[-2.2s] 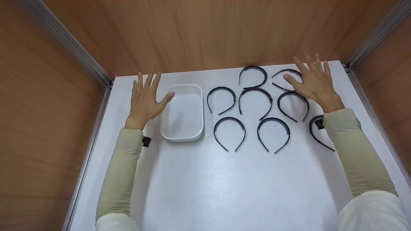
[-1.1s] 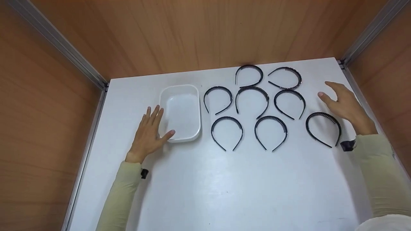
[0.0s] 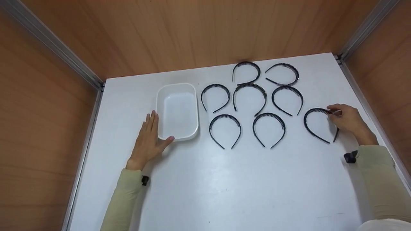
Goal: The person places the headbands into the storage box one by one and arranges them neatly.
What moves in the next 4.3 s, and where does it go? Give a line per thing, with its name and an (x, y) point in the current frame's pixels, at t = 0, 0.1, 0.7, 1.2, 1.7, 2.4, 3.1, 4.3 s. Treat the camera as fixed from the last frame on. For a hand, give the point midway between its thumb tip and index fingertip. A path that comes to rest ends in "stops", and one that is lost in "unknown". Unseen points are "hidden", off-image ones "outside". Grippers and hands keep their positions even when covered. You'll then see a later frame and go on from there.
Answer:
black toothed headband: (322, 124) (321, 124) (322, 125) (320, 123) (316, 117) (297, 109) (277, 107) (242, 99)
right hand: (326, 112) (327, 112) (330, 113) (329, 112) (327, 108) (311, 101) (289, 96) (254, 88)

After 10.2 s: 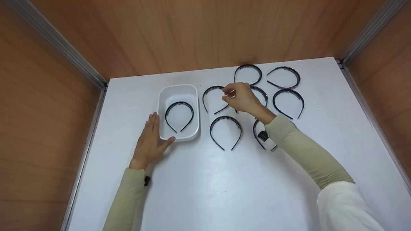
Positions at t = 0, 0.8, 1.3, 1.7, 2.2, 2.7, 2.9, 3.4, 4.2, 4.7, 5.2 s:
right hand: (220, 94) (252, 95) (270, 101) (278, 108) (282, 117) (280, 123) (279, 124) (279, 125) (279, 126) (279, 124) (282, 122)

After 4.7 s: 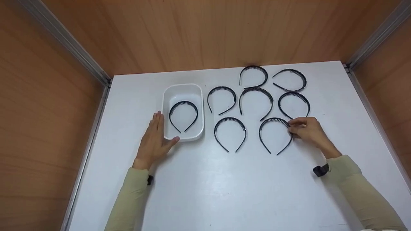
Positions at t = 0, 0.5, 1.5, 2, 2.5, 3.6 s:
black toothed headband: (275, 135) (277, 133) (273, 124) (270, 120) (266, 115) (251, 107)
right hand: (285, 127) (287, 125) (285, 116) (283, 111) (278, 107) (264, 98)

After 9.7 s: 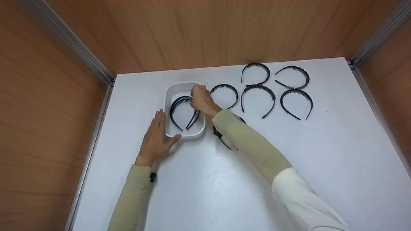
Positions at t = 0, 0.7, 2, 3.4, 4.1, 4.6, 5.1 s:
right hand: (190, 99) (193, 93) (220, 94) (239, 115) (240, 121) stops

